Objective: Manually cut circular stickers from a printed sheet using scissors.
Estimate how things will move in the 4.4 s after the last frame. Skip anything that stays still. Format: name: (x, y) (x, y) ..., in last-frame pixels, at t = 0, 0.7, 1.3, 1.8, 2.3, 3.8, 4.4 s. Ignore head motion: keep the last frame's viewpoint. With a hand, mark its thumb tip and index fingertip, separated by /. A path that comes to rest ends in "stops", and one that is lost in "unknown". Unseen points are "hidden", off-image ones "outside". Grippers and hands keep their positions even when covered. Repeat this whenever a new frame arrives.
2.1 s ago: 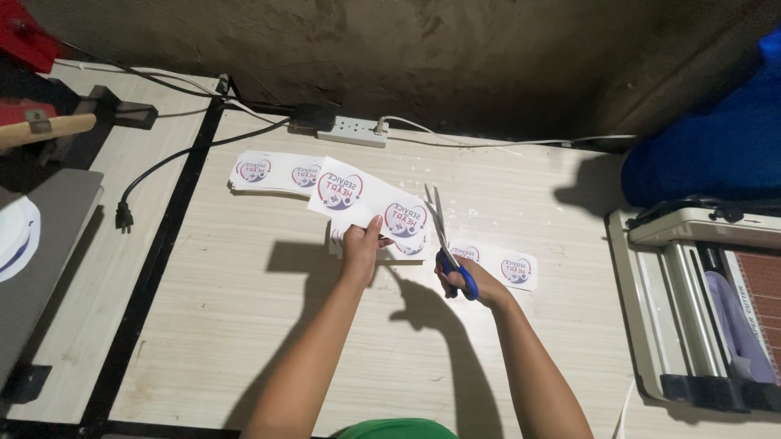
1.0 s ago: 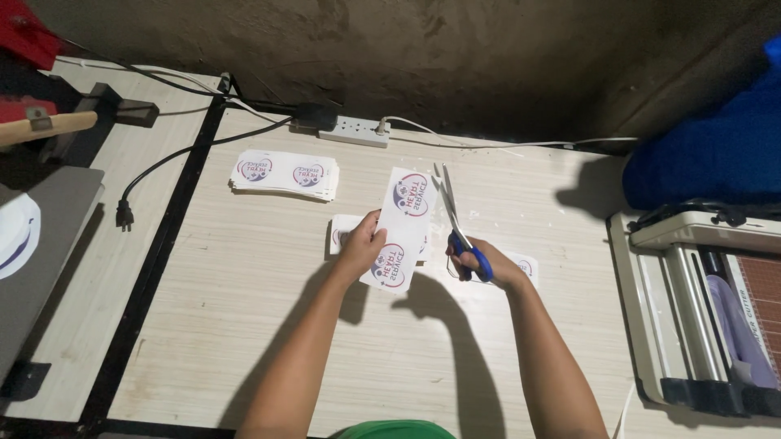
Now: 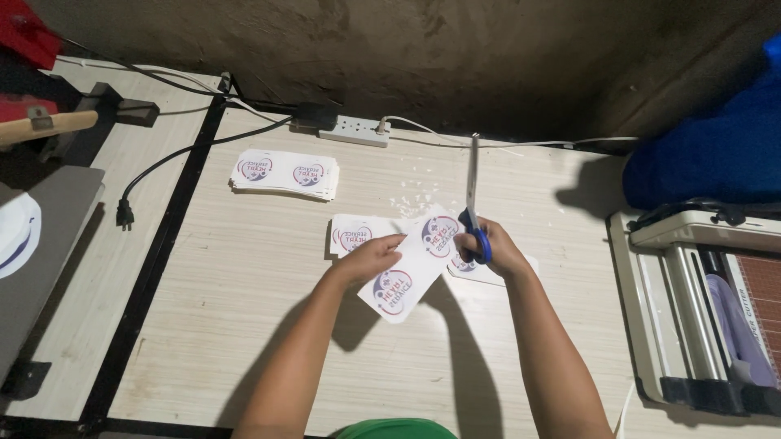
blue-handled scissors: (472, 210) (464, 221) (459, 233) (459, 236) (466, 228) (530, 223) (556, 252)
white sheet with two round logos: (414, 265) (386, 197) (381, 192) (381, 189) (409, 220) (465, 266) (499, 264)
left hand: (402, 254)/(408, 237) (395, 216)/(403, 225) (387, 211)/(394, 213) (383, 207)/(388, 203) (394, 226)/(394, 201) (445, 261)/(454, 243) (467, 259)/(466, 244)
right hand: (455, 236)/(462, 239) (446, 239)/(448, 241) (468, 262)/(453, 258) (462, 264)/(456, 262) (477, 253)/(457, 254) (513, 244)/(515, 241) (547, 263)/(550, 265)

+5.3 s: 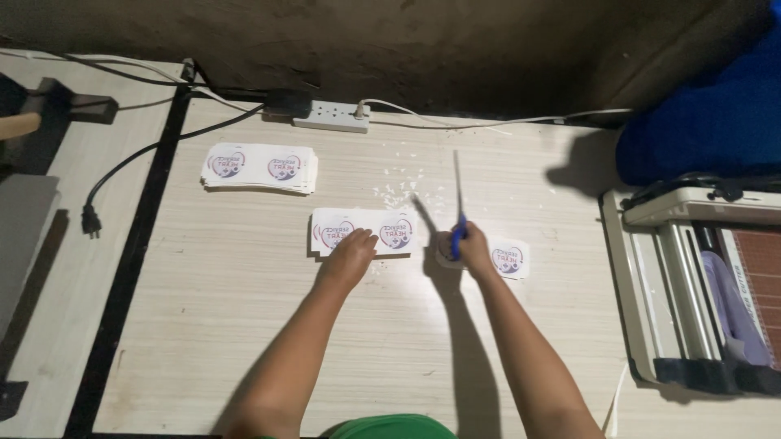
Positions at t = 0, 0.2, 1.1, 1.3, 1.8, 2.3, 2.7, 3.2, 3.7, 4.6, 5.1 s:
blue-handled scissors: (460, 215) (430, 211) (440, 210) (454, 202) (444, 229) (441, 235) (446, 234) (444, 214) (446, 214) (456, 192) (461, 189)
white sheet with two round logos: (365, 232) (365, 232) (381, 223) (393, 216) (364, 206) (355, 204) (358, 199) (388, 222) (390, 222) (402, 236) (392, 189)
left hand: (375, 253)/(374, 238) (372, 259)/(371, 242) (385, 241)/(382, 232) (412, 257)/(407, 250) (363, 214)/(369, 210) (352, 211)/(362, 204) (347, 204)/(343, 191) (383, 215)/(385, 196) (384, 214)/(388, 195) (386, 215)/(404, 221) (387, 202)/(393, 209)
right hand: (449, 234)/(451, 234) (414, 231)/(423, 233) (420, 224)/(425, 221) (429, 217)/(435, 215) (442, 258)/(432, 247) (447, 264)/(440, 260) (442, 259)/(448, 259) (458, 240)/(444, 239) (457, 239)/(446, 238) (441, 211)/(445, 210) (437, 215)/(443, 214)

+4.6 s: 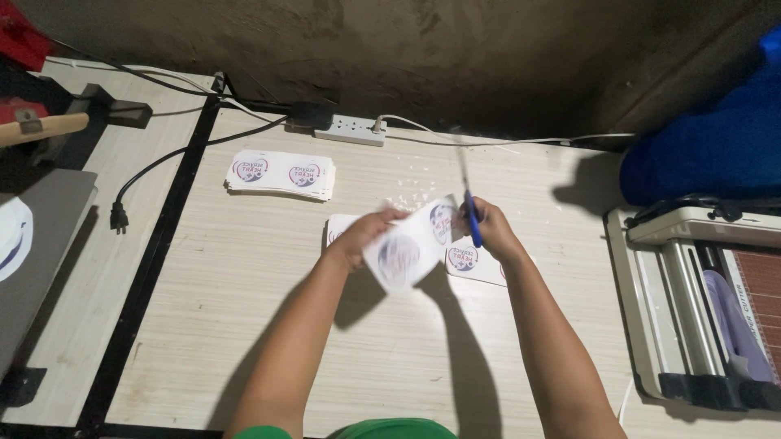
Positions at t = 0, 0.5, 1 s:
blue-handled scissors: (469, 200) (473, 197) (468, 231)
white sheet with two round logos: (414, 243) (406, 197) (389, 184)
left hand: (402, 218)/(419, 225) (403, 207)/(408, 214) (390, 200)/(396, 204)
right hand: (454, 218)/(458, 217) (450, 221)/(456, 221) (471, 256)/(466, 257)

